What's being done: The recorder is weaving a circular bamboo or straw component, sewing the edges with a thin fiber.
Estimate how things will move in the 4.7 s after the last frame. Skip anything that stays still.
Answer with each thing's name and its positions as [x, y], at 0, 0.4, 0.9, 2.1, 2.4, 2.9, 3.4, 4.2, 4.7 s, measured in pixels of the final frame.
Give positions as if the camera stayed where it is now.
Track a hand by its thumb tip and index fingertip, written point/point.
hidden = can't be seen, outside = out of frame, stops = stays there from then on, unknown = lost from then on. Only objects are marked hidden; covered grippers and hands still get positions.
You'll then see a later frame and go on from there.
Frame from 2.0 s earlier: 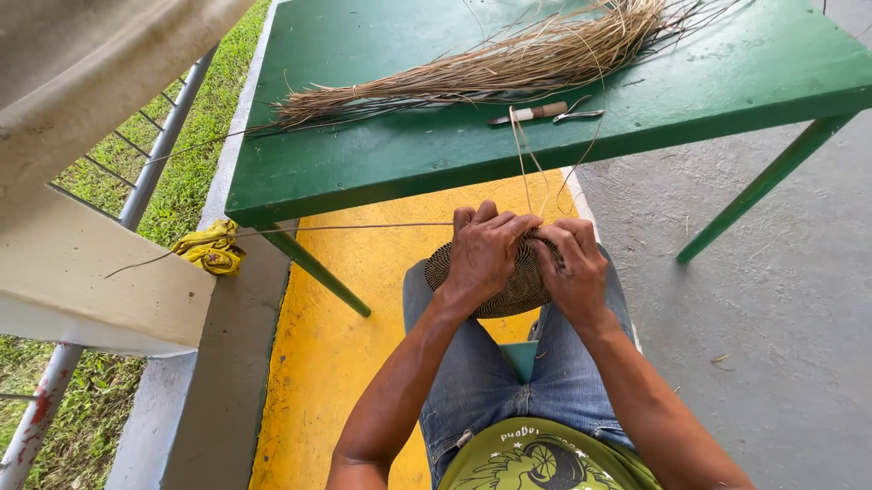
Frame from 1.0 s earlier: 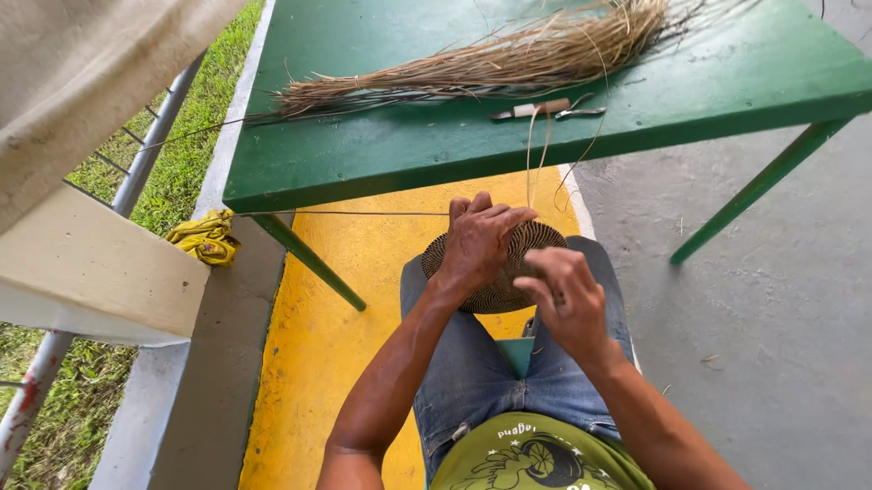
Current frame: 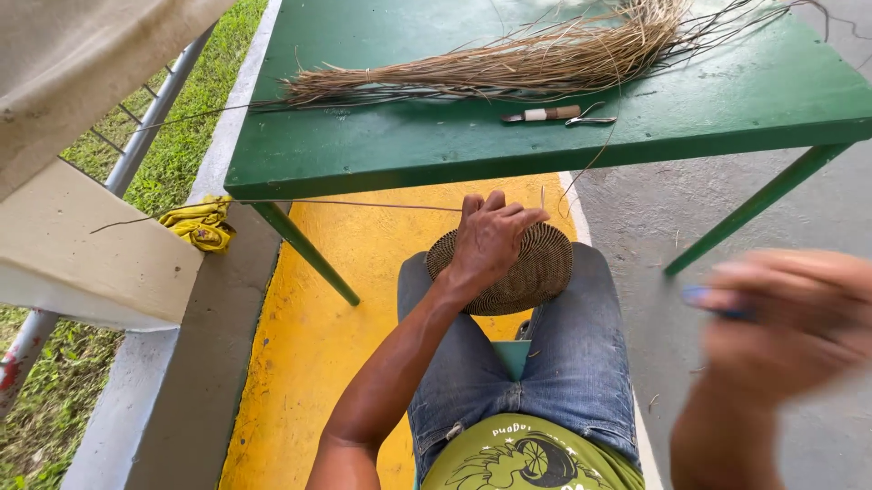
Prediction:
thin pale sewing fiber: [561, 314] [523, 304] [574, 289] [585, 276] [578, 272] [578, 258] [542, 213] [528, 253] [539, 249]
blue-handled awl: [719, 301] [629, 282] hidden [584, 288] [584, 287] hidden hidden hidden hidden
left hand: [530, 226]/[546, 215] [532, 243]/[547, 234] [522, 259]/[550, 228] [521, 261]/[527, 244] [522, 259]/[526, 244] [526, 248]/[524, 239] [522, 255]/[543, 243] [532, 249]/[542, 235] [540, 262]/[544, 240]
right hand: [787, 261]/[746, 274] [638, 218]/[629, 201] [560, 219]/[562, 213] [548, 242]/[543, 245] [544, 244]/[537, 247] [561, 245]/[567, 234] [544, 228]/[545, 226] [512, 301]/[510, 288] [519, 301]/[510, 294]

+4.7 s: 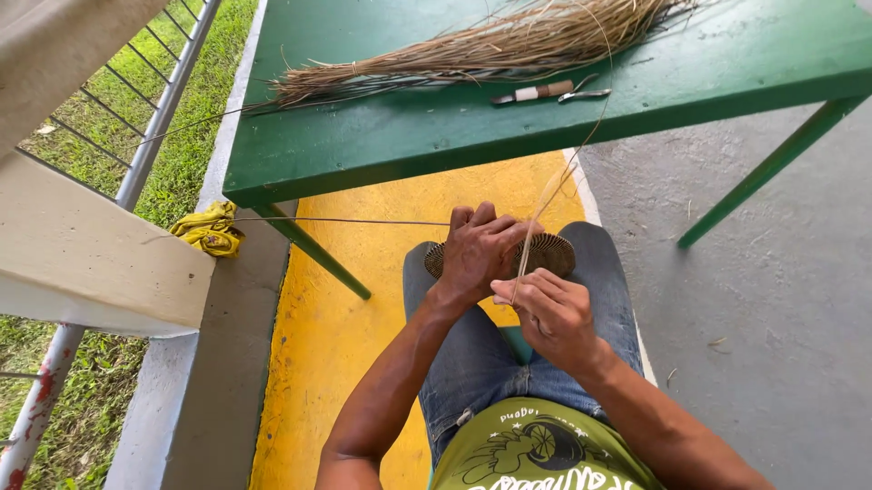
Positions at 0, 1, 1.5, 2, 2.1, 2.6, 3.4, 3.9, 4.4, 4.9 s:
thin pale sewing fiber: [529, 238] [565, 150] [517, 168] [492, 290] [496, 278] [552, 251] [570, 265] [574, 267] [576, 276] [525, 236]
blue-handled awl: hidden hidden hidden [511, 376] hidden hidden hidden hidden hidden [579, 271]
left hand: [535, 251]/[537, 228] [509, 236]/[524, 224] [511, 224]/[522, 211] [503, 219]/[519, 206] [506, 220]/[522, 211] [509, 244]/[525, 226] [513, 245]/[511, 236] stops
right hand: [512, 292]/[501, 286] [532, 207]/[535, 207] [519, 227]/[526, 220] [457, 454]/[453, 450] [483, 392]/[478, 389] [527, 215]/[521, 209] [527, 226]/[528, 219] [534, 223]/[534, 216] [533, 229]/[533, 224] [530, 231]/[523, 233]

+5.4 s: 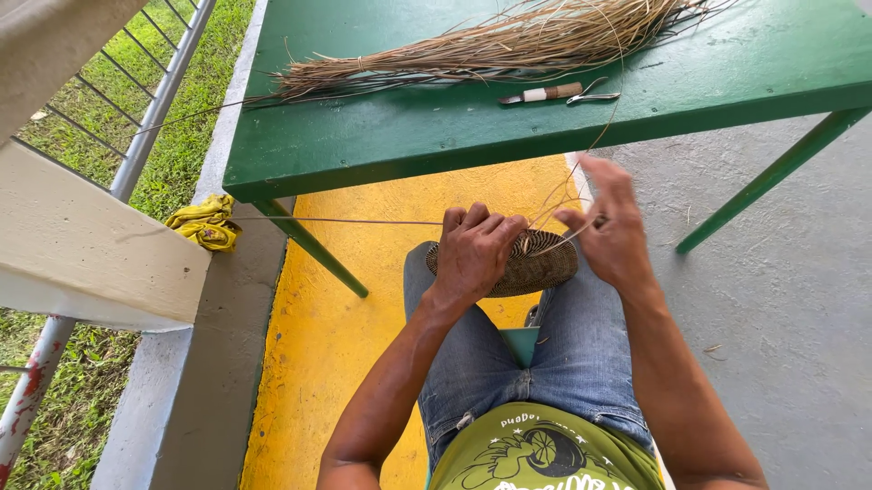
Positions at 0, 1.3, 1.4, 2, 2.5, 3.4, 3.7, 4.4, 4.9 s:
thin pale sewing fiber: [565, 238] [544, 179] [547, 180] [552, 172] [566, 152] [596, 137] [586, 131] [682, 302] [593, 268]
left hand: [520, 236]/[523, 222] [523, 226]/[537, 208] [524, 226]/[540, 209] [521, 231]/[538, 212] [516, 224]/[528, 214] [542, 231]/[545, 223] [530, 232]/[555, 217] [529, 231]/[556, 216] [533, 247]/[557, 230]
right hand: [551, 215]/[557, 178] [529, 228]/[537, 221] [533, 230]/[539, 230] [543, 226]/[542, 225] [587, 206]/[592, 194] [559, 196]/[565, 200] [558, 194]/[557, 192] [694, 268]/[691, 273] [555, 204]/[552, 195]

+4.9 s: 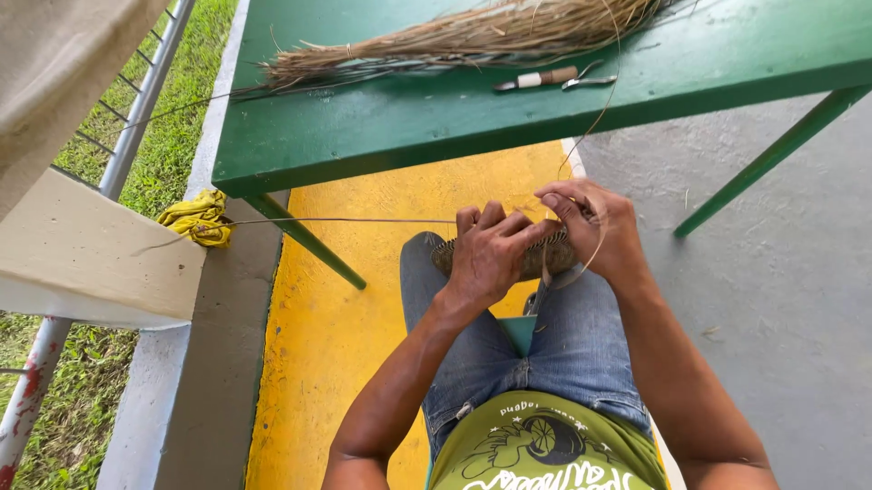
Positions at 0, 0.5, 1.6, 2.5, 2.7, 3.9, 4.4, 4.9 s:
thin pale sewing fiber: [589, 261] [601, 273] [562, 247] [574, 234] [574, 231] [554, 202] [552, 177] [576, 154]
left hand: [529, 241]/[553, 223] [530, 238]/[533, 217] [529, 234]/[533, 224] [531, 236]/[530, 226] [531, 238]/[529, 230] [532, 227]/[541, 220] [522, 218]/[551, 201] [527, 221]/[550, 201]
right hand: [550, 197]/[547, 188] [559, 212]/[560, 205] [548, 217]/[549, 195] [543, 222]/[544, 199] [544, 222]/[546, 199] [557, 201]/[561, 202] [574, 199]/[576, 194] [561, 218]/[567, 215]

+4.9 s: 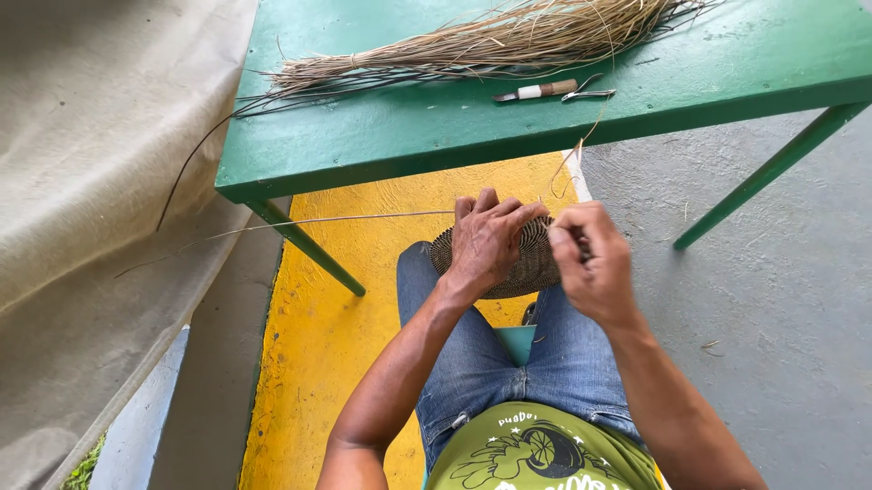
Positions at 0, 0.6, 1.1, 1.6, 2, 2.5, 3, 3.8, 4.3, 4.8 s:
thin pale sewing fiber: [567, 163] [588, 137] [613, 127] [578, 127] [543, 151] [535, 156] [684, 331] [599, 278] [602, 278] [590, 259]
blue-handled awl: hidden hidden hidden hidden hidden hidden [790, 382] hidden hidden [596, 281]
left hand: [521, 229]/[544, 210] [518, 231]/[541, 209] [523, 230]/[541, 211] [520, 238]/[545, 224] [516, 228]/[541, 214] [522, 232]/[544, 213] [523, 215]/[548, 200] [533, 241]/[545, 223] [527, 246]/[542, 224] [524, 250]/[539, 228]
right hand: [554, 226]/[560, 223] [535, 233]/[539, 224] [550, 219]/[555, 218] [543, 183]/[548, 186] [556, 190]/[559, 179] [539, 229]/[540, 225] [660, 282]/[663, 280] [561, 214]/[562, 206] [563, 216]/[563, 209] [558, 221]/[564, 207]

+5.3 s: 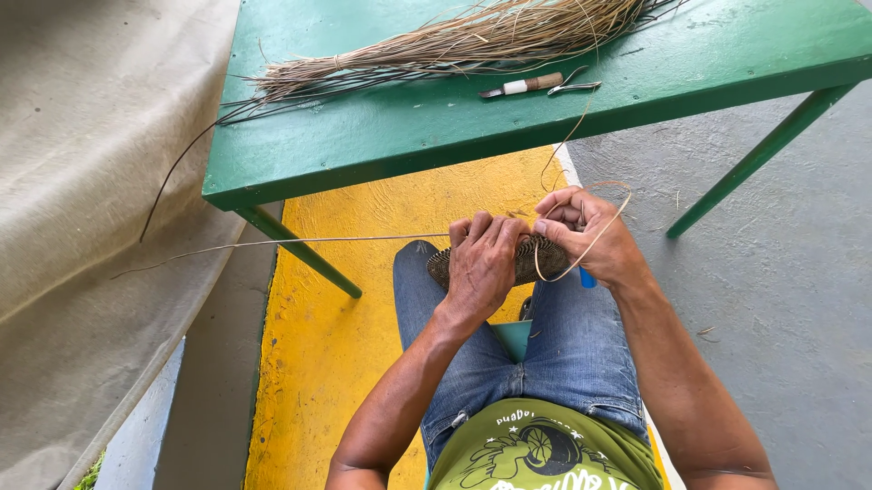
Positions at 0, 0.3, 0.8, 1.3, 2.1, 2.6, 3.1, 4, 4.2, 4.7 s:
thin pale sewing fiber: [591, 245] [594, 252] [596, 218] [568, 230] [599, 138] [630, 127] [589, 115] [603, 129] [599, 135] [548, 244]
blue-handled awl: [587, 276] [590, 275] [591, 267] [593, 259] hidden hidden hidden hidden hidden [606, 320]
left hand: [522, 241]/[525, 232] [524, 239]/[526, 232] [526, 231]/[527, 222] [516, 233]/[541, 214] [523, 228]/[523, 220] [523, 222]/[534, 216] [513, 224]/[546, 200] [529, 210]/[549, 177] [533, 213]/[537, 201] [530, 211]/[525, 206]
right hand: [541, 225]/[543, 208] [542, 224]/[544, 202] [556, 224]/[555, 220] [541, 205]/[541, 209] [561, 201]/[567, 199] [554, 216]/[560, 210] [551, 202]/[557, 191] [549, 230]/[558, 227] [543, 228]/[555, 221] [560, 295]/[570, 291]

